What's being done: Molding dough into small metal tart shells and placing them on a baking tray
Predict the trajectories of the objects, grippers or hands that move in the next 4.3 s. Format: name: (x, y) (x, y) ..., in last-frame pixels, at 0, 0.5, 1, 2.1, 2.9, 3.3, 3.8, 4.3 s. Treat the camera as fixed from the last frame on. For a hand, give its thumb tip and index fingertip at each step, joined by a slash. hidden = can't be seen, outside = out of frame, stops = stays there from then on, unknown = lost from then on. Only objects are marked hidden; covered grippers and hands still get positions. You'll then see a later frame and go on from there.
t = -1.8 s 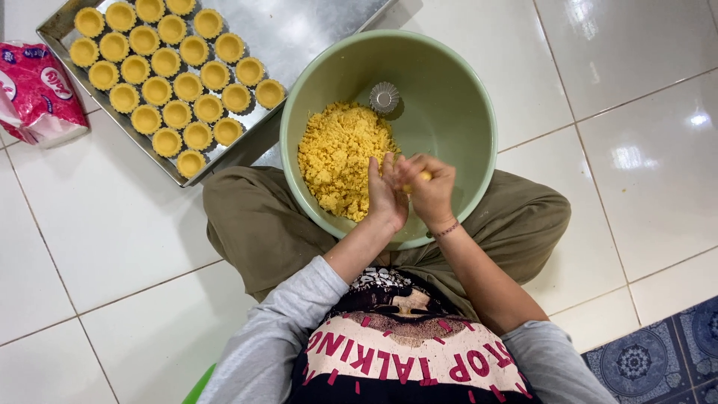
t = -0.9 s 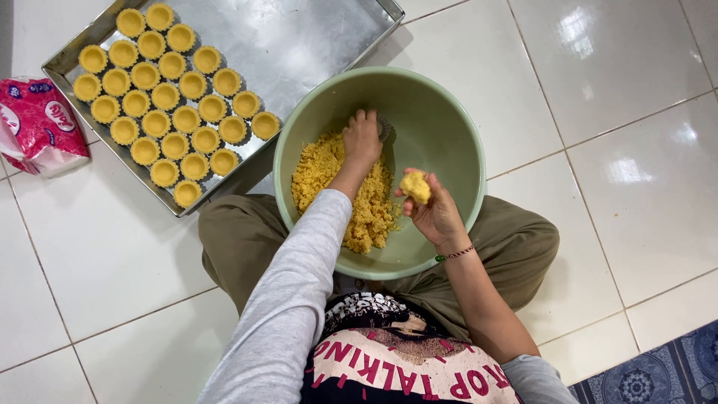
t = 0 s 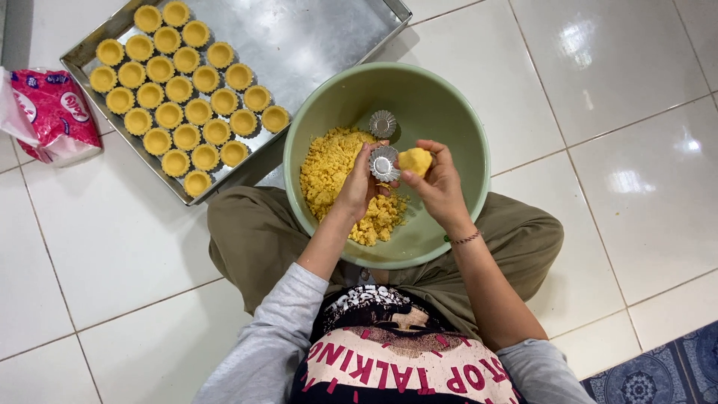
lump of yellow dough: (414, 162) (387, 168) (391, 169) (394, 189) (396, 199) (398, 197) (398, 190) (396, 189)
fluted metal tart mold: (385, 164) (382, 166) (385, 167) (391, 182) stops
left hand: (365, 144)/(387, 142) (381, 167)/(386, 149) (385, 178)/(382, 152) (385, 202)/(388, 159) (383, 208)/(391, 172) (384, 205)/(392, 170) (385, 200)/(396, 156) (382, 201)/(399, 156)
right hand: (405, 174)/(420, 143) (400, 167)/(395, 156) (391, 172)/(391, 180) (399, 198)/(390, 177) (401, 207)/(399, 165) (400, 202)/(395, 186) (403, 198)/(394, 179) (397, 203)/(395, 192)

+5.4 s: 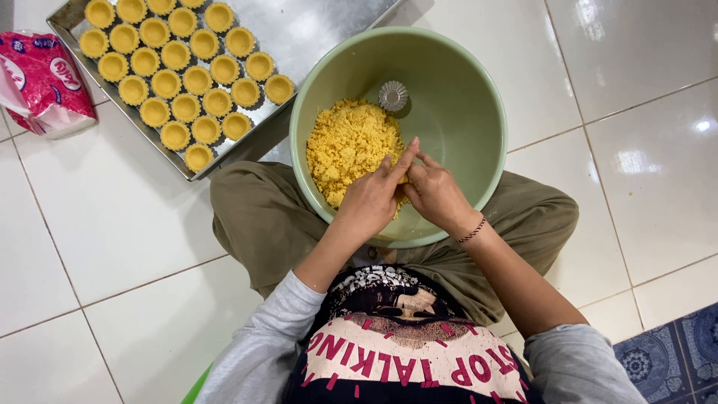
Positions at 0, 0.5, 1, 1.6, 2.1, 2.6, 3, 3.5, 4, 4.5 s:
left hand: (390, 191)/(415, 145) (389, 192)/(410, 141) (389, 189)/(395, 162) (390, 192)/(399, 166) (389, 195)/(392, 158) (394, 197)/(386, 137) (393, 194)/(388, 137) (389, 191)/(396, 133) (388, 201)/(407, 138) (387, 194)/(396, 168)
right hand: (409, 187)/(415, 185) (407, 195)/(411, 185) (406, 186)/(403, 165) (406, 188)/(397, 171) (405, 187)/(398, 176) (408, 194)/(396, 172) (406, 186)/(399, 169) (411, 184)/(403, 171) (409, 196)/(412, 187) (402, 186)/(402, 172)

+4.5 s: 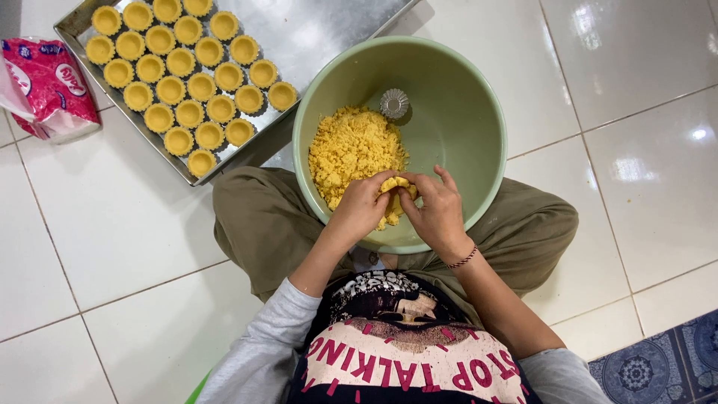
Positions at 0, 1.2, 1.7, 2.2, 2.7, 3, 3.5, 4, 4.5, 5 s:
lump of yellow dough: (397, 185) (403, 181) (401, 192) (407, 183) (405, 193) (396, 190) (404, 184) (399, 199) stops
fluted metal tart mold: (397, 183) (403, 179) (397, 185) (407, 183) (405, 193) (396, 190) (396, 194) (396, 199) stops
left hand: (387, 197)/(397, 171) (388, 198)/(398, 158) (392, 195)/(398, 166) (396, 196)/(396, 156) (395, 199)/(400, 184) (393, 194)/(391, 175) (390, 201)/(393, 185) (394, 199)/(395, 184) stops
right hand: (402, 189)/(402, 175) (405, 190)/(403, 182) (406, 187)/(403, 168) (410, 186)/(413, 176) (381, 233)/(372, 197) (402, 198)/(415, 165) (392, 229)/(384, 193) (405, 199)/(410, 170) (391, 216)/(400, 176) (405, 208)/(407, 167)

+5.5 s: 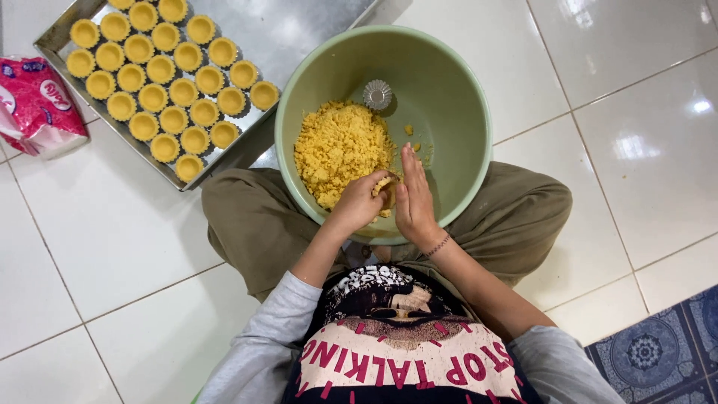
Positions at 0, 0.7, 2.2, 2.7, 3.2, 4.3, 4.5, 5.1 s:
lump of yellow dough: (385, 186) (386, 199) (397, 202) (395, 200) (395, 204) (396, 199) (391, 208) (388, 193)
fluted metal tart mold: (383, 186) (386, 199) (397, 202) (395, 200) (395, 203) (396, 199) (393, 197) (387, 193)
left hand: (391, 198)/(395, 183) (384, 192)/(388, 172) (387, 203)/(386, 156) (392, 203)/(383, 147) (391, 207)/(390, 151) (391, 201)/(397, 157) (390, 199)/(395, 179) (384, 196)/(392, 180)
right hand: (384, 208)/(379, 164) (403, 183)/(409, 152) (393, 192)/(397, 184) (397, 190)/(400, 183) (395, 196)/(398, 187) (396, 191)/(399, 176) (394, 212)/(380, 174) (401, 191)/(407, 155)

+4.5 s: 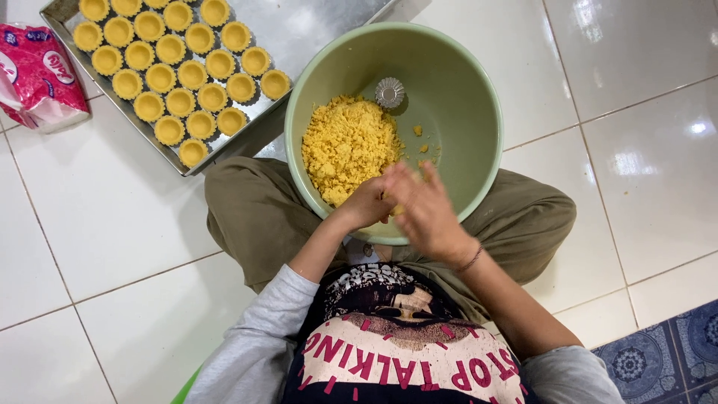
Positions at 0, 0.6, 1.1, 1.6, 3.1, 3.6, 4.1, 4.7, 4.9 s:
lump of yellow dough: (394, 205) (393, 190) (390, 190) (392, 190) (396, 190) (398, 192) (397, 178) stops
fluted metal tart mold: (398, 195) (391, 190) (390, 190) (392, 190) (396, 189) (398, 191) (397, 176) (398, 169) (396, 175)
left hand: (394, 196)/(400, 176) (388, 193)/(397, 177) (386, 188)/(393, 172) (393, 198)/(397, 177) (393, 192)/(397, 145) (393, 198)/(399, 151) (394, 180)/(392, 148) (395, 182)/(385, 144) (389, 182)/(379, 142)
right hand: (399, 209)/(388, 170) (406, 189)/(414, 153) (415, 175)/(424, 146) (404, 182)/(411, 144) (399, 182)/(402, 175) (398, 184)/(403, 172) (401, 174)/(410, 169) (399, 174)/(410, 179) (399, 177)/(411, 177)

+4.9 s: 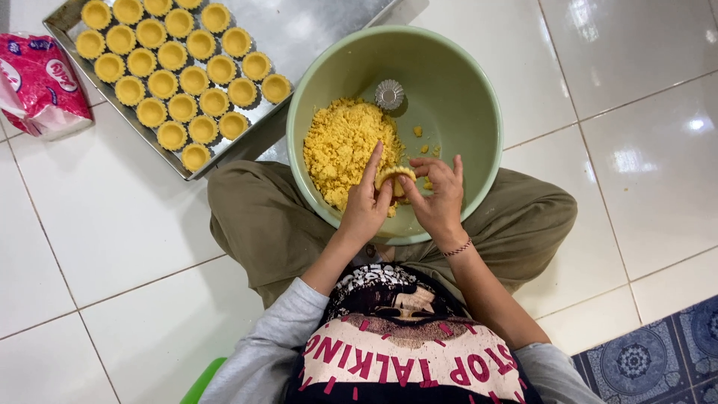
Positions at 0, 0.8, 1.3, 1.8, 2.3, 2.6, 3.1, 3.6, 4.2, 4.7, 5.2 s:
lump of yellow dough: (396, 182) (391, 195) (392, 198) (394, 202) (393, 198) (394, 195) (395, 190) (396, 191) (388, 195) (388, 192) (419, 151)
fluted metal tart mold: (396, 180) (391, 195) (390, 198) (391, 201) (392, 197) (393, 195) (395, 190) (396, 191) (386, 193) (386, 191) (417, 149)
left hand: (389, 186)/(379, 147) (392, 192)/(394, 180) (398, 199)/(401, 183) (395, 200)/(401, 181) (395, 198)/(400, 186) (396, 194)/(405, 183) (391, 196)/(400, 176) (392, 201)/(405, 181) (395, 197)/(398, 184) (391, 197)/(400, 178) (419, 153)/(429, 132)
right hand: (400, 181)/(411, 181) (432, 169)/(435, 154) (405, 215)/(398, 170) (405, 205)/(405, 164) (401, 205)/(402, 162) (392, 220)/(387, 174) (382, 230)/(378, 182) (375, 235)/(363, 188) (386, 208)/(378, 165) (396, 194)/(393, 156) (435, 154)/(441, 111)

